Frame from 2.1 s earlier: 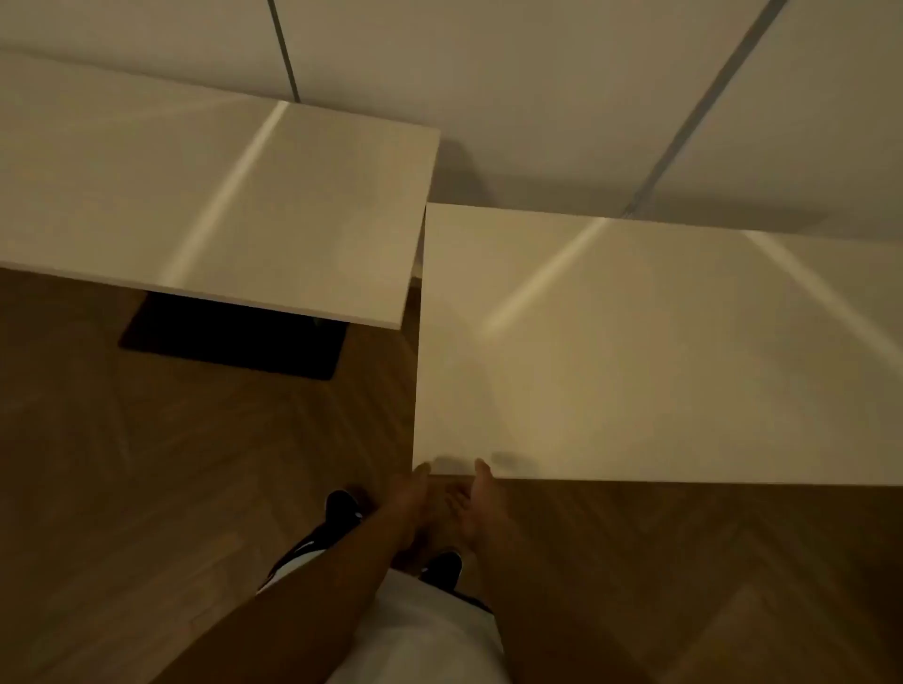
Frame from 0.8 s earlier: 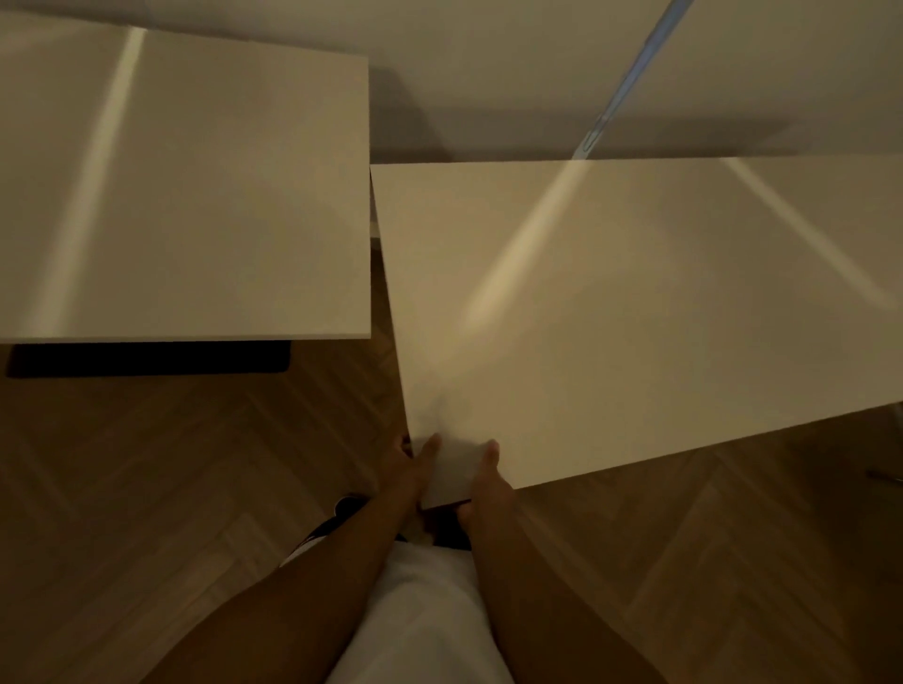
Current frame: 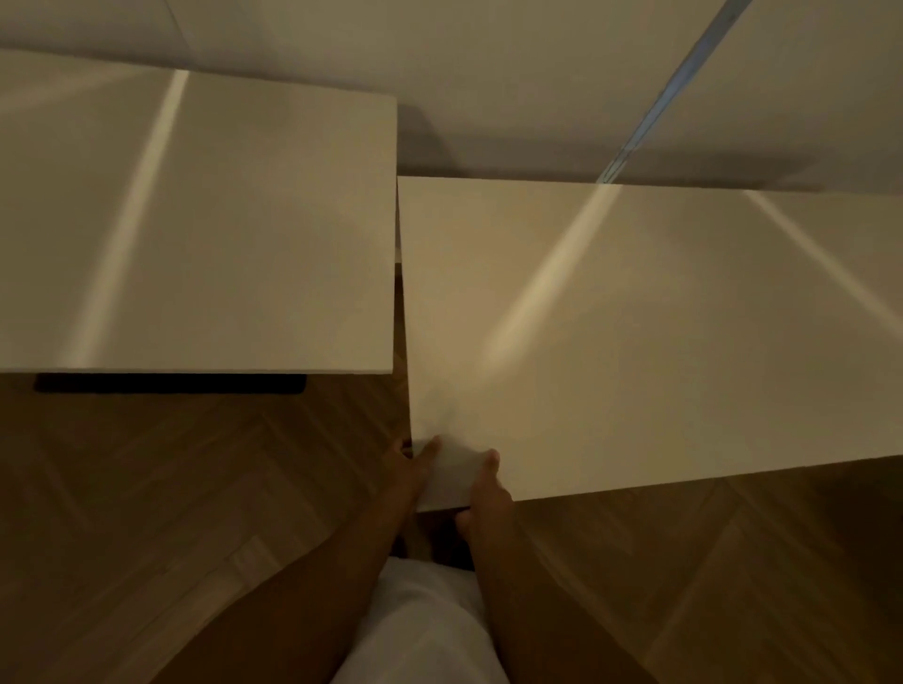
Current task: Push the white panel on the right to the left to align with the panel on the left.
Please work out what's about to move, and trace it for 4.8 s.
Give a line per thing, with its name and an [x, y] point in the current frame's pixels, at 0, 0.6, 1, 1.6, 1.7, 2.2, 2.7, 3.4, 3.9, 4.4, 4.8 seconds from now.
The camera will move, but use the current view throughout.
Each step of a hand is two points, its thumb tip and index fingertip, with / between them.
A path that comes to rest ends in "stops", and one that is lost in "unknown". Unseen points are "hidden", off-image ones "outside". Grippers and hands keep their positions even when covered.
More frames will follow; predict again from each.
white rectangular tabletop panel: [670, 322] [685, 325] [687, 328] [693, 330] [694, 327] [685, 324] [673, 323] [663, 315] [659, 310] stops
left hand: [439, 438]/[422, 439] [428, 452]/[428, 434] [457, 497]/[453, 448] [506, 511]/[483, 445] [508, 508]/[484, 444] [498, 501]/[488, 427] [485, 499]/[485, 419] [465, 465]/[473, 390] [457, 453]/[466, 376] [440, 455]/[437, 384] [471, 455]/[479, 398]
right hand: [485, 450]/[459, 475] [506, 496]/[505, 520] [478, 502]/[493, 457] [483, 507]/[501, 433] [483, 506]/[500, 432] [491, 503]/[502, 421] [489, 496]/[498, 412] [471, 463]/[485, 388] [463, 451]/[478, 375] [475, 456]/[496, 374] [523, 463]/[576, 406]

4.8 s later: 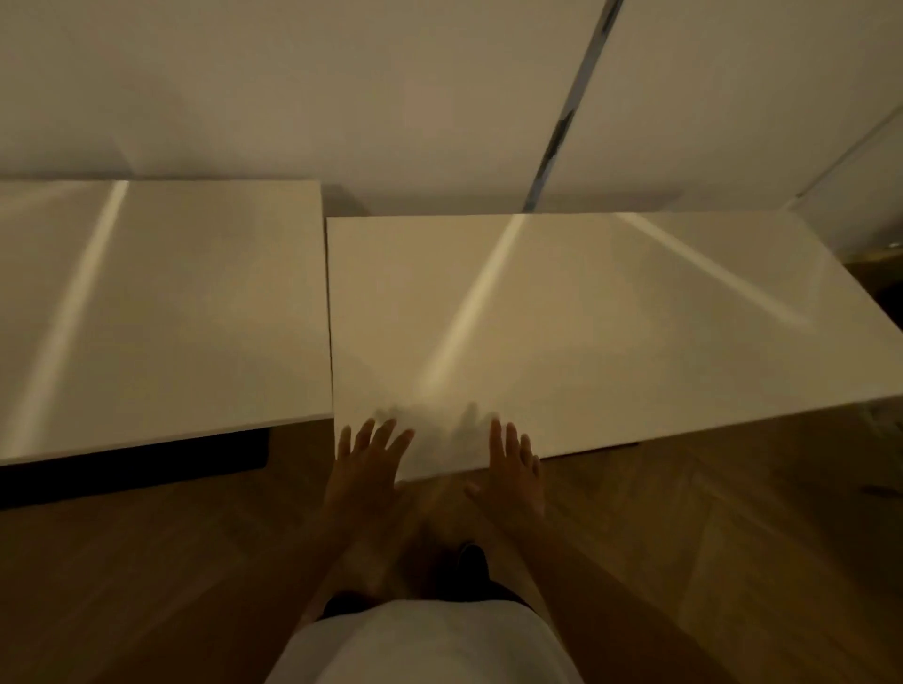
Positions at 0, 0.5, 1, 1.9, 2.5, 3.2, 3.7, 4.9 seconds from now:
left hand: [410, 478]/[411, 423] [519, 499]/[503, 446] [633, 512]/[620, 451] [695, 458]/[683, 404] [702, 436]/[670, 392] [695, 438]/[682, 378] [702, 447]/[671, 392] [711, 411]/[688, 362]
right hand: [461, 479]/[500, 416] [548, 497]/[597, 443] [653, 512]/[702, 452] [687, 461]/[733, 419] [685, 437]/[699, 384] [692, 432]/[691, 373] [699, 435]/[680, 389] [688, 407]/[693, 355]

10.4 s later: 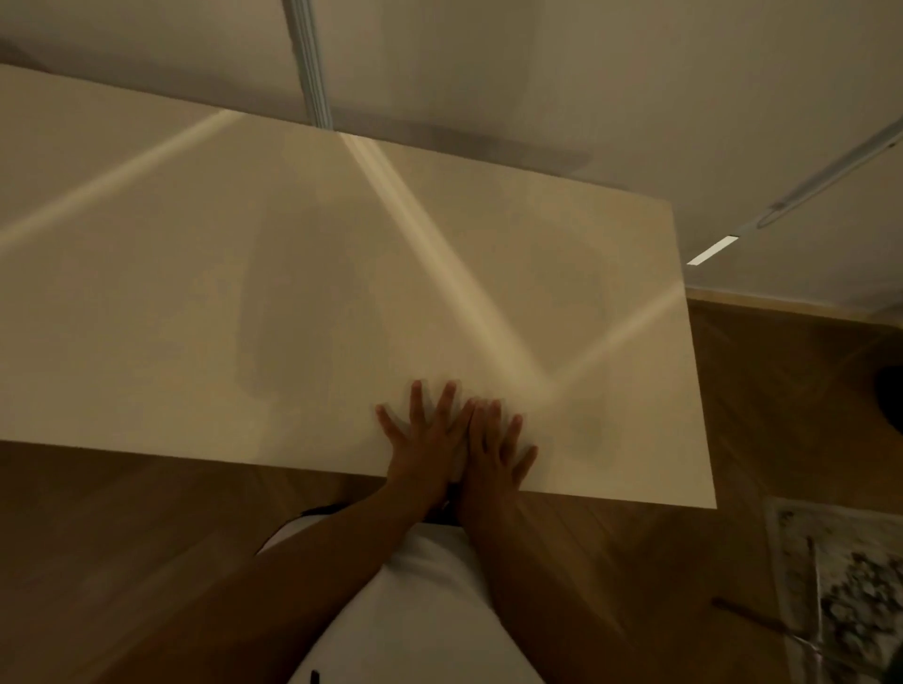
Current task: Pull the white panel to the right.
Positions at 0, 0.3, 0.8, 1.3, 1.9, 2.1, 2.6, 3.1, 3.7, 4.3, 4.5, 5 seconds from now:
white rectangular tabletop panel: [289, 289] [294, 286] [297, 285] [297, 289] [302, 287] [300, 287] [316, 277] stops
left hand: [465, 459]/[470, 396] [451, 478]/[468, 397] [462, 470]/[471, 386] [463, 469]/[468, 388] [471, 446]/[480, 367] [465, 450]/[482, 368] [446, 444]/[420, 373] [297, 445]/[259, 364] [36, 450]/outside outside outside outside
right hand: [448, 466]/[485, 407] [464, 472]/[484, 407] [471, 460]/[493, 393] [471, 461]/[491, 395] [475, 443]/[499, 378] [477, 450]/[500, 377] [422, 451]/[451, 370] [276, 454]/[286, 368] [46, 453]/[26, 348] outside outside outside

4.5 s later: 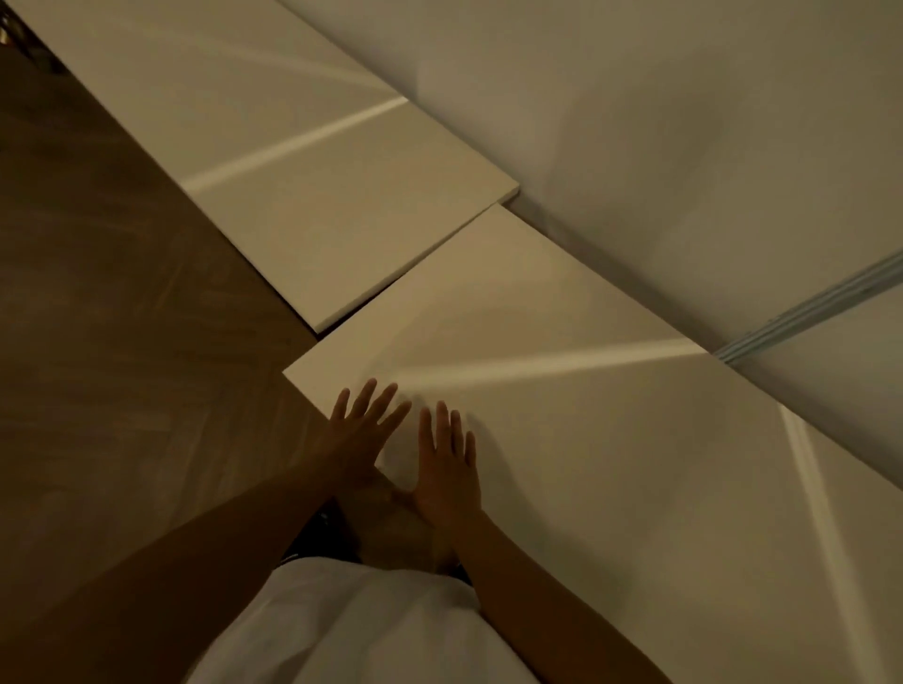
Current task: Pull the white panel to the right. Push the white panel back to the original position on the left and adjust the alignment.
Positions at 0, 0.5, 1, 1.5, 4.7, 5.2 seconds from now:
white rectangular tabletop panel: [649, 479] [649, 479] [623, 499] [620, 472] [683, 499] [726, 539]
left hand: [397, 473]/[406, 397] [325, 415]/[362, 366] [339, 405]/[361, 355] [349, 369]/[371, 332] outside outside
right hand: [381, 479]/[427, 408] [322, 427]/[372, 363] [328, 428]/[388, 359] [336, 402]/[397, 340] unknown

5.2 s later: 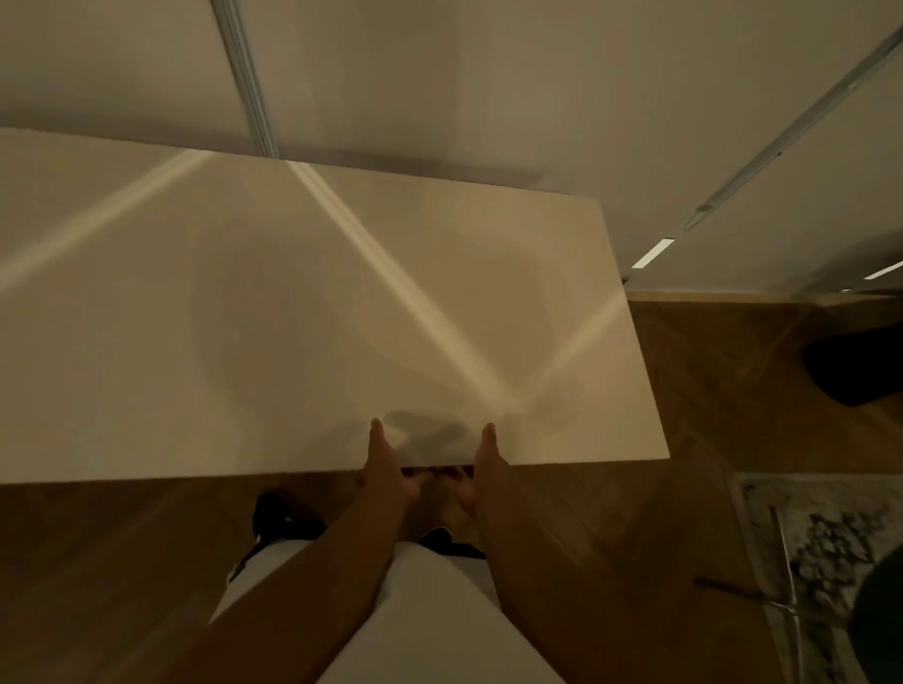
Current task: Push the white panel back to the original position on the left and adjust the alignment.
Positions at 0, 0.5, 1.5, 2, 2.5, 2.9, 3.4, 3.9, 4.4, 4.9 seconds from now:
white rectangular tabletop panel: [254, 303] [247, 310] [251, 309] [265, 305] [265, 305] [265, 305] [265, 305] [269, 316] [276, 315] [276, 310]
left hand: [383, 412]/[409, 427] [375, 428]/[385, 454] [387, 415]/[399, 434] unknown
right hand: [482, 421]/[451, 441] [486, 424]/[467, 461] [492, 408]/[474, 430] unknown

